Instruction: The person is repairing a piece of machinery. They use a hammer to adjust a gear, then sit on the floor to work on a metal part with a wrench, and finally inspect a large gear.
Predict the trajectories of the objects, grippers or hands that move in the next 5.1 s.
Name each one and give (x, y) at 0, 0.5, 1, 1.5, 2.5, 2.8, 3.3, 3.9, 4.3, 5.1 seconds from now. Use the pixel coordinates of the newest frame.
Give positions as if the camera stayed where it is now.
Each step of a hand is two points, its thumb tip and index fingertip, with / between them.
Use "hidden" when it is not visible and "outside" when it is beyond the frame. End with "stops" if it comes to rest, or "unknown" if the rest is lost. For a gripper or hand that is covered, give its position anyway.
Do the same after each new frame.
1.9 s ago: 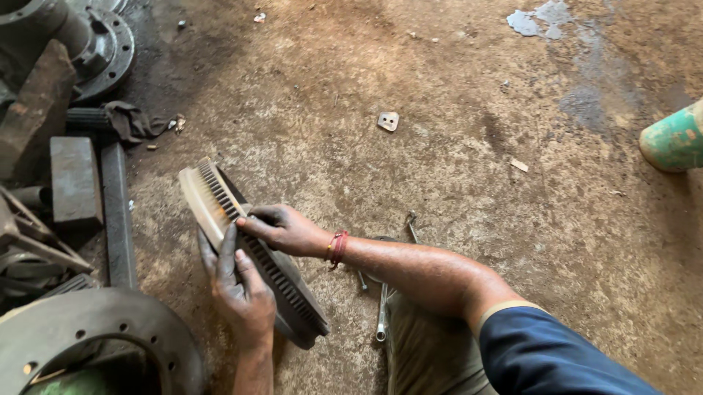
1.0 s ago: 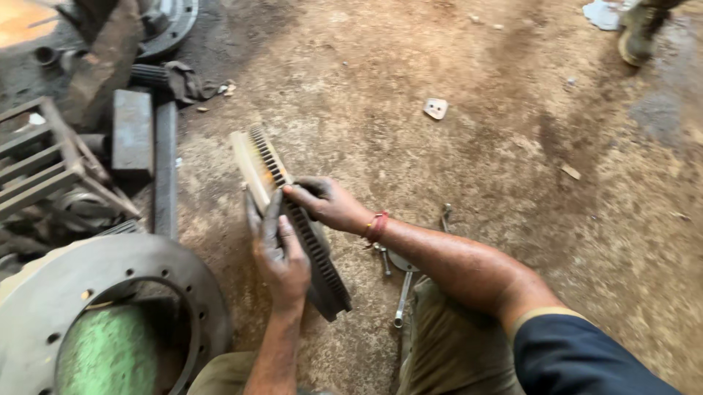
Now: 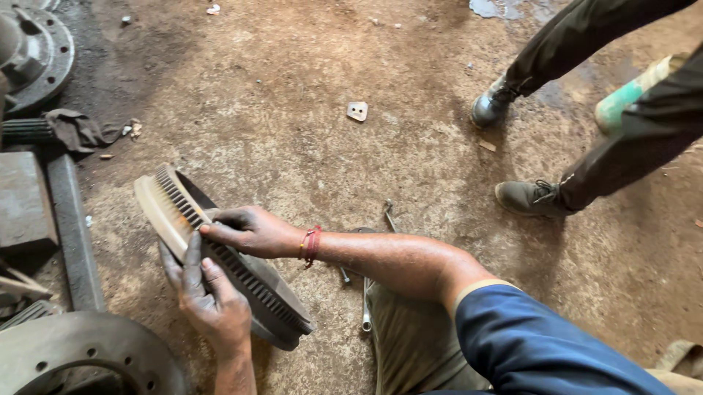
left hand: (207, 261)/(198, 232) (187, 235)/(172, 211) (258, 213)/(244, 207) (267, 224)/(234, 235) (257, 207)/(235, 227) (258, 207)/(240, 222) (262, 207)/(242, 224) (259, 208)/(240, 224) (258, 207)/(241, 216) (256, 206)/(242, 215)
right hand: (206, 232)/(200, 221) (209, 232)/(196, 220) (272, 246)/(280, 237) (354, 274)/(356, 275) (350, 276)/(351, 280) (348, 278)/(349, 281) (345, 277)/(348, 282) (338, 273)/(340, 276) (337, 277)/(337, 277) (334, 271)/(336, 272)

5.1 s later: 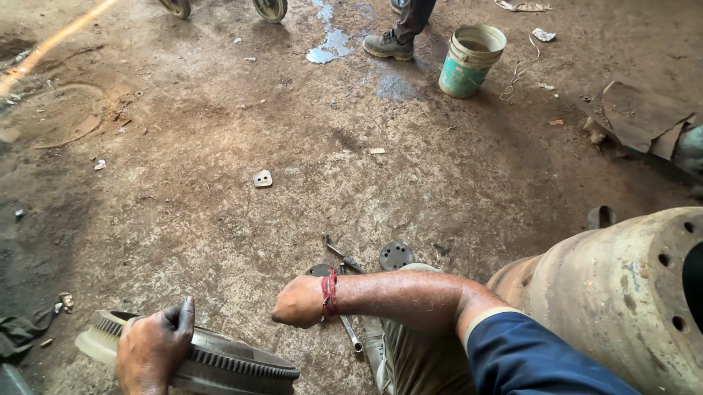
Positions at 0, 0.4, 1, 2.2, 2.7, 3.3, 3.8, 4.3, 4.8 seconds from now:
left hand: (193, 300)/(187, 315) (198, 302)/(192, 327) (200, 299)/(192, 314) (204, 297)/(200, 323) (203, 297)/(199, 327) (203, 297)/(199, 327) (203, 298)/(199, 324) (201, 300)/(196, 324) (200, 302)/(193, 322)
right hand: (293, 315)/(296, 316) (286, 317)/(293, 318) (296, 317)/(299, 315) (301, 320)/(302, 321) (304, 320)/(304, 321) (303, 320)/(304, 322) (302, 322)/(304, 324) (299, 323)/(302, 326) (294, 330)/(298, 330)

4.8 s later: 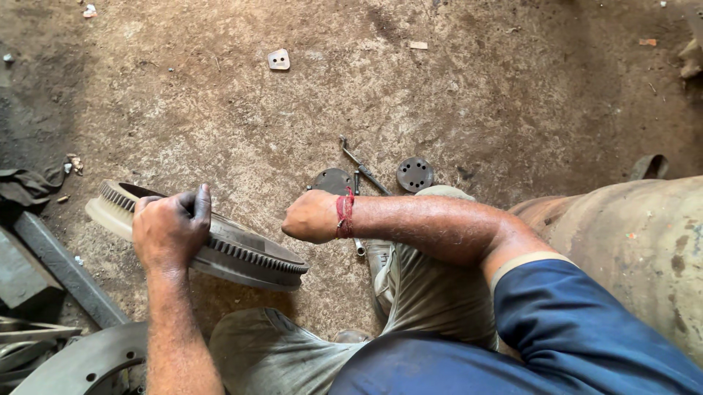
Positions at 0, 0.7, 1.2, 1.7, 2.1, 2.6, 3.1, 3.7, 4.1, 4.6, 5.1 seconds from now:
left hand: (209, 186)/(202, 204) (207, 186)/(201, 202) (208, 189)/(197, 205) (207, 188)/(200, 203) (204, 191)/(193, 209) (194, 202)/(183, 216) (185, 210)/(178, 219) (179, 213)/(178, 226) (182, 211)/(176, 222) (202, 193)/(192, 212) (176, 212)/(175, 223)
right hand: (304, 228)/(308, 228) (303, 228)/(308, 229) (299, 230)/(305, 231) (301, 230)/(306, 230) (300, 233)/(304, 232) (287, 240)/(293, 240) (275, 241)/(279, 241) (276, 243)/(282, 240) (277, 245)/(282, 242) (270, 246)/(271, 243) (249, 261)/(250, 258)

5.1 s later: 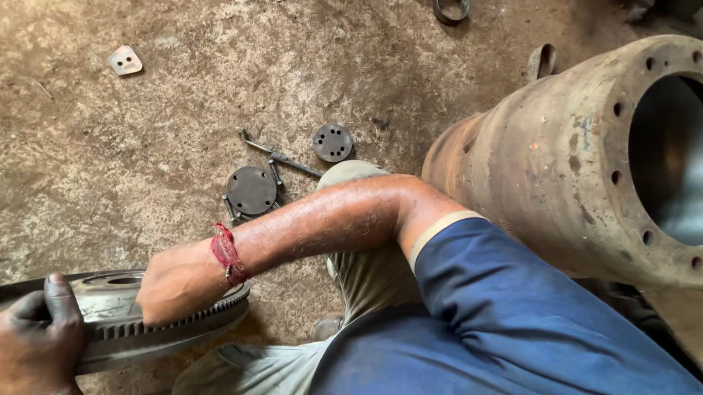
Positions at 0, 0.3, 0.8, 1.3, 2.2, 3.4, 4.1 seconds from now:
large toothed metal flywheel gear: (110, 320) (112, 320) (109, 314) (107, 319) (104, 319) (112, 302) (112, 320)
left hand: (57, 293)/(67, 303) (57, 295)/(70, 306) (72, 268)/(69, 292) (77, 259)/(82, 286) (75, 257)/(83, 283) (76, 238)/(92, 261) (93, 271)/(92, 299)
right hand: (169, 313)/(170, 308) (166, 305)/(170, 301) (203, 280)/(207, 277) (212, 267)/(219, 264) (216, 262)/(221, 259) (223, 263)/(218, 253) (215, 263)/(220, 261)

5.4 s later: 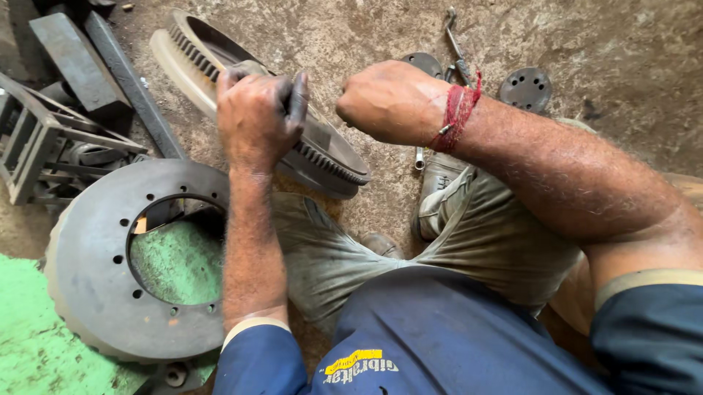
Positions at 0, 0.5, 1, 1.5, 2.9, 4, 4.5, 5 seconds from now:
large toothed metal flywheel gear: (269, 115) (266, 115) (269, 120) (260, 107) (246, 90) (270, 110) (272, 121) (269, 121)
thick round metal plate with four holes: (420, 68) (420, 68) (420, 68) (420, 68) (416, 83) (384, 30) (293, 40) (298, 64)
left hand: (306, 71)/(290, 102) (299, 79)/(295, 56) (311, 92)/(307, 85) (315, 83)/(306, 87) (314, 96)/(299, 98) (337, 99)/(280, 14) (333, 106)/outside (344, 113)/outside
right hand: (361, 112)/(366, 114) (321, 92)/(325, 72) (316, 95)/(319, 77) outside (439, 90)/(429, 79) (393, 31)/(409, 27) (295, 12)/(309, 23) (299, 47)/(328, 42)

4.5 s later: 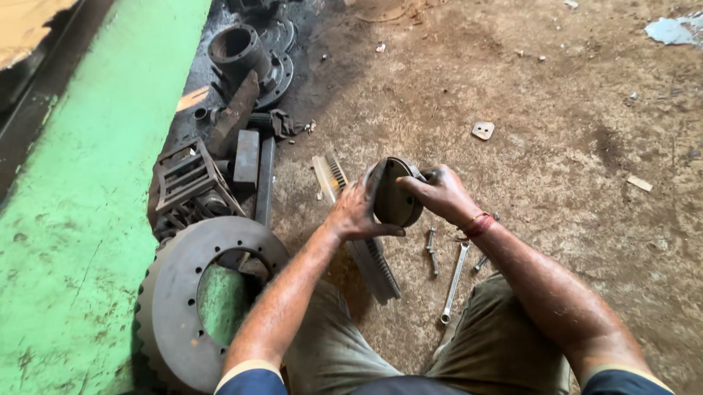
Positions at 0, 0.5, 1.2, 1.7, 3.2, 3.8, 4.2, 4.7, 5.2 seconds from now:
thick round metal plate with four holes: (398, 192) (389, 201) (391, 203) (384, 199) (394, 199) (403, 209) (402, 207) stops
long steel bolt: hidden hidden (419, 204) (415, 209) hidden (380, 220) (367, 215) (358, 218) (365, 216)
left hand: (400, 238)/(381, 159) (405, 247)/(393, 169) (407, 248)/(390, 173) (408, 244)/(384, 168) (400, 247)/(384, 172) (392, 248)/(382, 176) (386, 244)/(384, 176) (383, 243)/(377, 176) (385, 249)/(378, 179)
right hand: (402, 181)/(406, 189) (395, 198)/(411, 203) (419, 212)/(416, 211) (418, 209)/(416, 210) (436, 174)/(416, 169) (405, 173)/(378, 185) (399, 165)/(367, 177) (381, 174)/(361, 179) (389, 175)/(364, 180)

